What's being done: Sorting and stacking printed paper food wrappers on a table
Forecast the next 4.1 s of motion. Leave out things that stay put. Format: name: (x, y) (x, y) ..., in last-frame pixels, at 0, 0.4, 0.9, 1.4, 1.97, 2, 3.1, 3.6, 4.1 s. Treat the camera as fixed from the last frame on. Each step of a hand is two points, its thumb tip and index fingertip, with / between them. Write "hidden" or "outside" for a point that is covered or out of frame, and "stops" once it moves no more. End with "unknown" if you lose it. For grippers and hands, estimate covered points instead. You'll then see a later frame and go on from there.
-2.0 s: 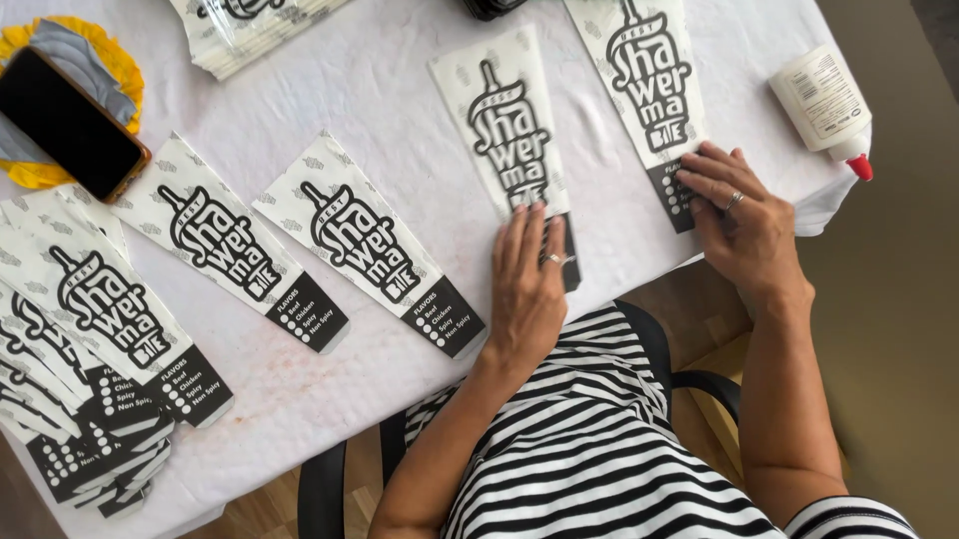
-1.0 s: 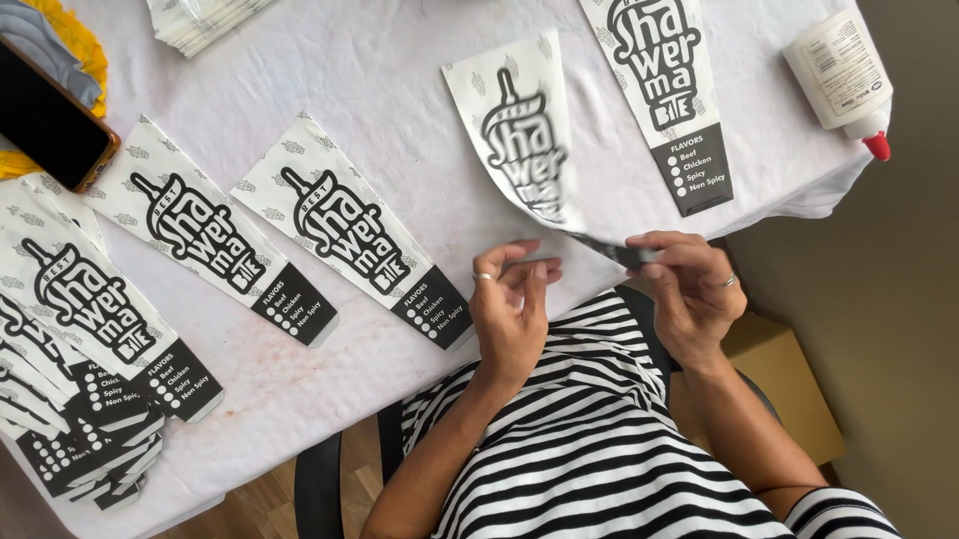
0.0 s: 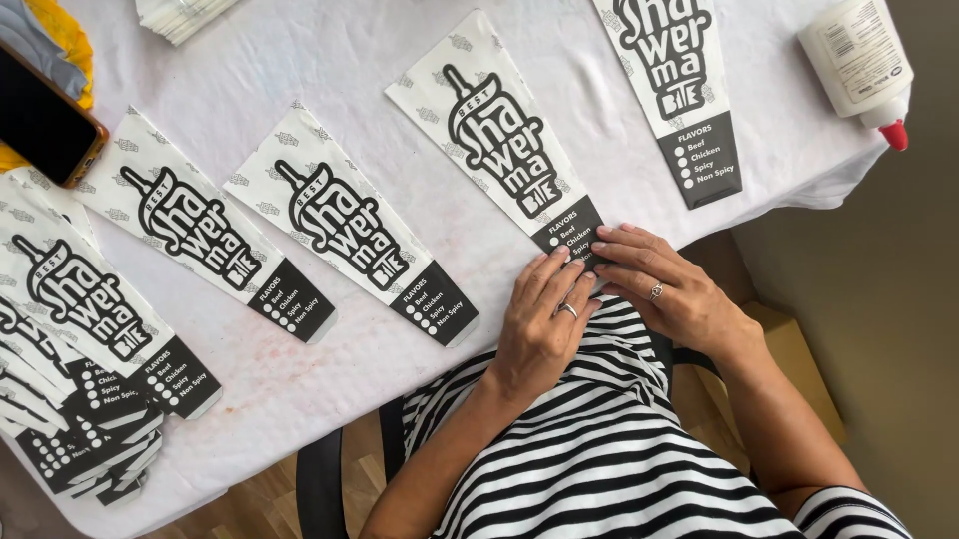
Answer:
black and white shawarma wrapper: (512, 156) (531, 147) (532, 146) (560, 118) (593, 92) (592, 93) (601, 95) stops
black and white shawarma wrapper: (354, 232) (354, 232) (354, 232) (354, 232) (354, 232) (354, 232) (520, 124) (523, 129) (530, 148)
left hand: (604, 297)/(594, 275) (597, 288)/(588, 282) (592, 271)/(586, 268) (603, 258)/(606, 208) (637, 232)/(643, 182) (637, 231)/(643, 182) (573, 185)/(555, 146) (595, 286)/(568, 257) (590, 281)/(577, 275)
right hand: (598, 279)/(593, 268) (603, 276)/(601, 272) (600, 268)/(605, 265) (700, 203)/(699, 175) (699, 200)/(703, 172) (698, 200)/(703, 172) (620, 234)/(618, 208) (589, 276)/(587, 253) (597, 271)/(599, 268)

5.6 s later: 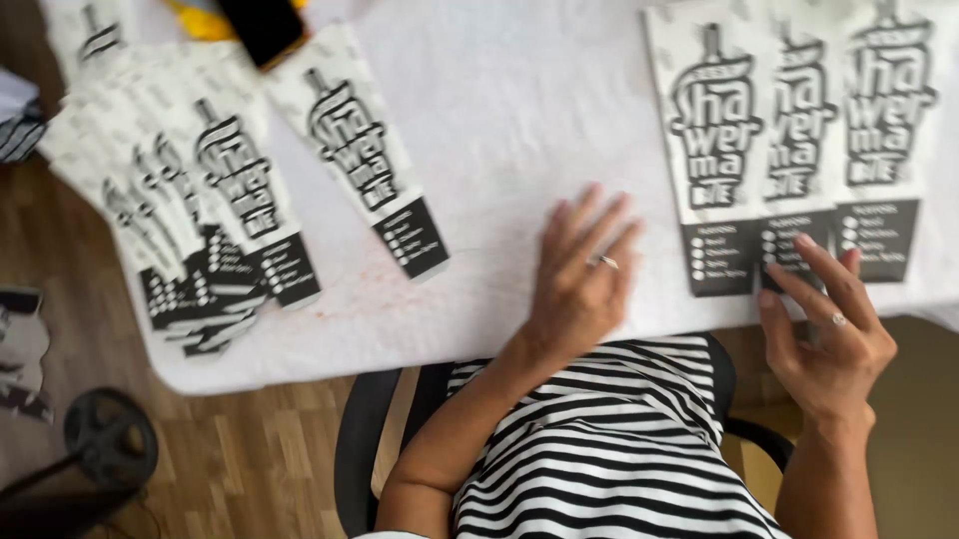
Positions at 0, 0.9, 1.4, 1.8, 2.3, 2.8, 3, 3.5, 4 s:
black and white shawarma wrapper: (357, 153) (628, 186) (650, 145) (583, 260) (583, 260) (583, 260) (583, 260) (583, 260) (645, 226)
left hand: (632, 250)/(642, 224) (676, 258)/(669, 168) (670, 235)/(648, 140) (358, 142)/(315, 113) (223, 153)/(133, 155) (228, 144)/(131, 149) (227, 144)/(131, 151) (230, 143)/(134, 150) (239, 148)/(136, 152)
right hand: (771, 285)/(774, 274) (708, 281)/(712, 251) (712, 288)/(680, 239) (715, 279)/(679, 248) (711, 284)/(695, 252) (698, 286)/(674, 243) (700, 287)/(674, 245) (701, 284)/(676, 238) (711, 247)/(688, 233)

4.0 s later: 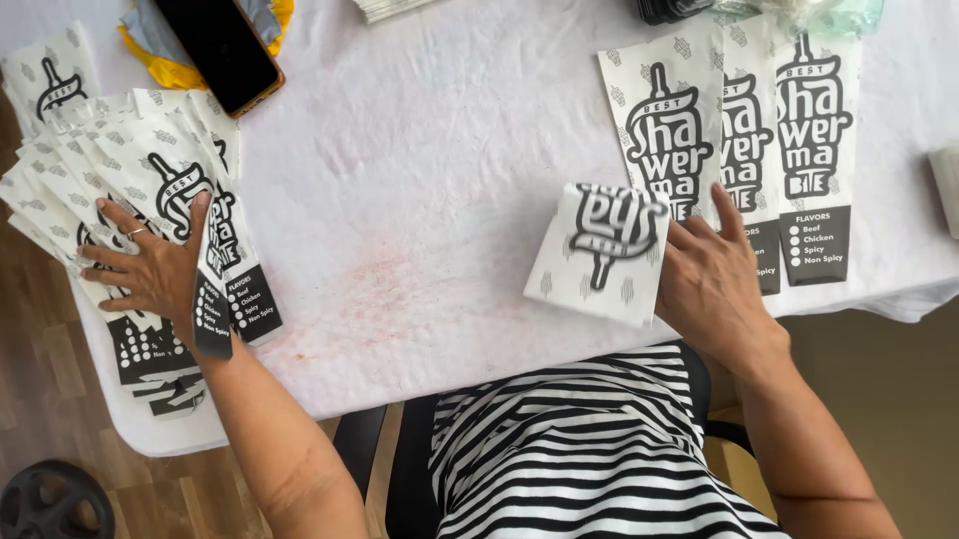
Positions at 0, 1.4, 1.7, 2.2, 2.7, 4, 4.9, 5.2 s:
black and white shawarma wrapper: (614, 247) (614, 157) (614, 157) (614, 157) (614, 157) (614, 168) stops
black smartphone in orange case: (220, 48) (220, 48) (220, 48) (211, 50) (151, 87) (152, 158) stops
left hand: (206, 196)/(96, 207) (193, 204)/(73, 215) (197, 205)/(82, 209) (211, 200)/(91, 206) (215, 198)/(84, 236) (649, 306)/(645, 296) (647, 293)/(641, 288) (642, 296)/(642, 282)
right hand: (675, 261)/(652, 250) (621, 245)/(637, 143) (642, 241)/(638, 164) (203, 116)/(205, 22) (194, 150)/(116, 56) (711, 305)/(710, 299) (663, 297)/(669, 293) (663, 289)/(664, 286)

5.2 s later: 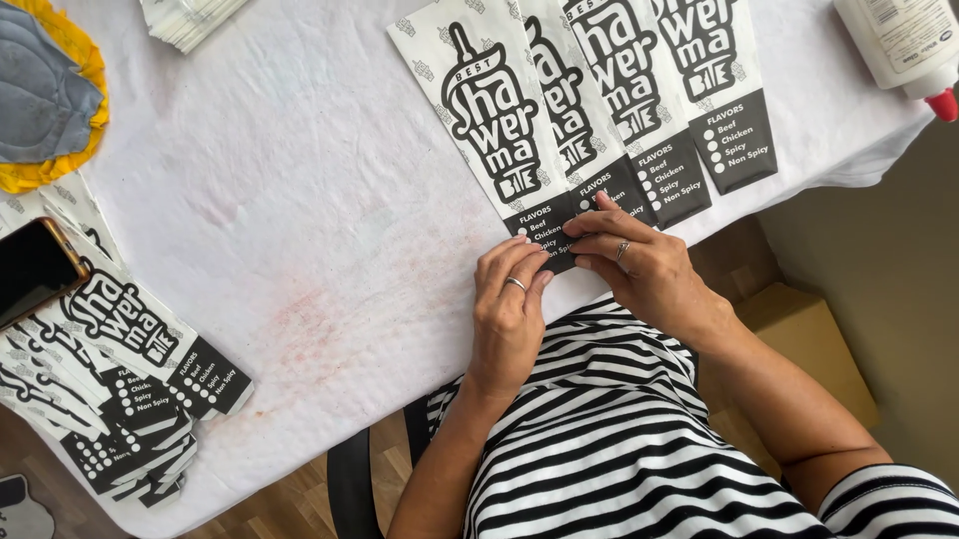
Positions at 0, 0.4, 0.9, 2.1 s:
black and white shawarma wrapper: (499, 138) (492, 139) (489, 142) (497, 159)
left hand: (552, 267)/(549, 252) (553, 267)/(556, 232) (556, 271)/(561, 235) (226, 373)/(171, 340)
right hand: (570, 253)/(571, 250) (631, 237)/(614, 223) (645, 231)/(635, 207) (564, 269)/(555, 258)

